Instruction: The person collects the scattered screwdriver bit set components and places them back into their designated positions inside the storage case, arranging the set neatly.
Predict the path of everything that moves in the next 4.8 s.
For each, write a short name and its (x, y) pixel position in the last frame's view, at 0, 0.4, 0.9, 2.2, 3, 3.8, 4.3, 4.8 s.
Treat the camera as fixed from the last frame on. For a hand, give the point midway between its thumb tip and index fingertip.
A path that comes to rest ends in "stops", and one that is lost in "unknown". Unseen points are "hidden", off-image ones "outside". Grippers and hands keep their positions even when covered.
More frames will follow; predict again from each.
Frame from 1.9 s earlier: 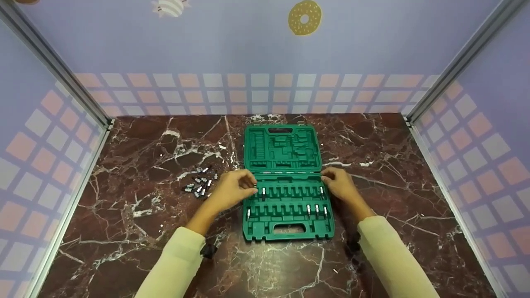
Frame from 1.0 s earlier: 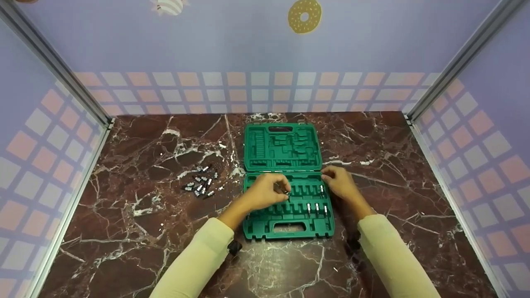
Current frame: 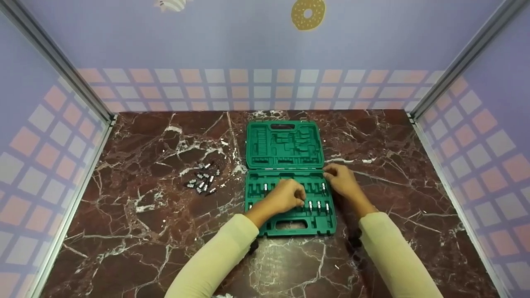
left hand: (303, 199) (303, 197) (303, 197) (301, 197) (301, 195) (274, 183) (245, 177) (213, 176)

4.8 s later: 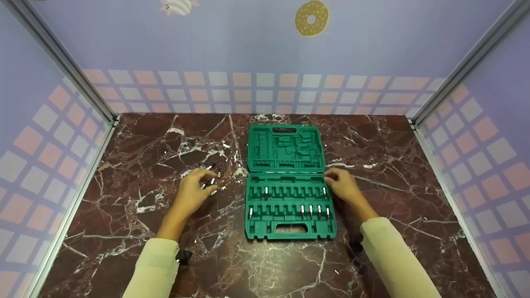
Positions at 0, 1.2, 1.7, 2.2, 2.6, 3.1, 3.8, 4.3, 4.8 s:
silver and black socket bit: hidden (190, 189) (190, 190) (193, 186) (205, 182) (228, 183) (256, 186) (273, 194) (286, 202)
left hand: (215, 178) (191, 185) (191, 186) (193, 183) (204, 179) (227, 180) (255, 184) (274, 191) (286, 199)

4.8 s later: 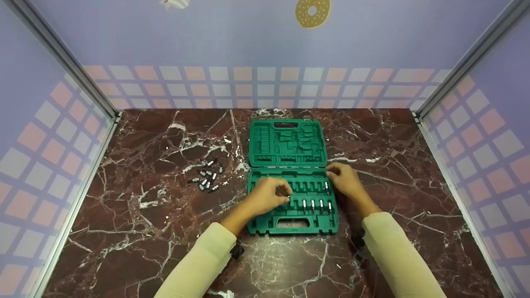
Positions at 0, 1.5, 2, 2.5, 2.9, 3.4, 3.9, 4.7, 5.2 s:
silver and black socket bit: (287, 196) (296, 205) stops
left hand: (288, 194) (296, 197) (297, 196) (296, 195) (296, 194) (286, 185) (265, 174) (222, 166) (202, 170)

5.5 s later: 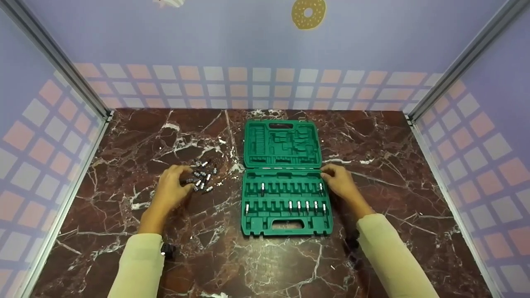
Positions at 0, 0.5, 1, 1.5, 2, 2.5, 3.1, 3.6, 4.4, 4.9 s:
silver and black socket bit: (188, 181) (188, 181) (189, 180) (190, 180) (192, 177) (207, 175) (227, 177) (245, 182) (268, 192) (278, 198)
left hand: (190, 175) (188, 175) (189, 177) (187, 177) (190, 174) (206, 172) (226, 173) (246, 179) (268, 190) (279, 196)

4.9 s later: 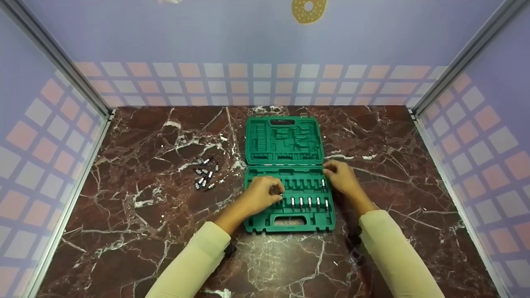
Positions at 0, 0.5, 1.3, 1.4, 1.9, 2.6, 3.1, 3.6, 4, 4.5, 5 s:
left hand: (281, 193) (284, 196) (284, 193) (284, 194) (284, 193) (280, 189) (258, 184) (233, 179) (214, 178) (200, 179) (197, 181)

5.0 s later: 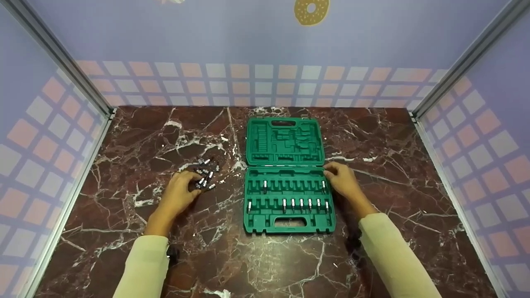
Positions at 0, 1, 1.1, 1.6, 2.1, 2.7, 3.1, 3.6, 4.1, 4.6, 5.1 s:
silver and black socket bit: (197, 185) (196, 187) (196, 186) (200, 184) (214, 180) (230, 178) (249, 184) (264, 190) (274, 197) (276, 203) (276, 204)
left hand: (198, 181) (195, 185) (195, 185) (198, 182) (213, 177) (230, 175) (249, 182) (264, 189) (274, 194) stops

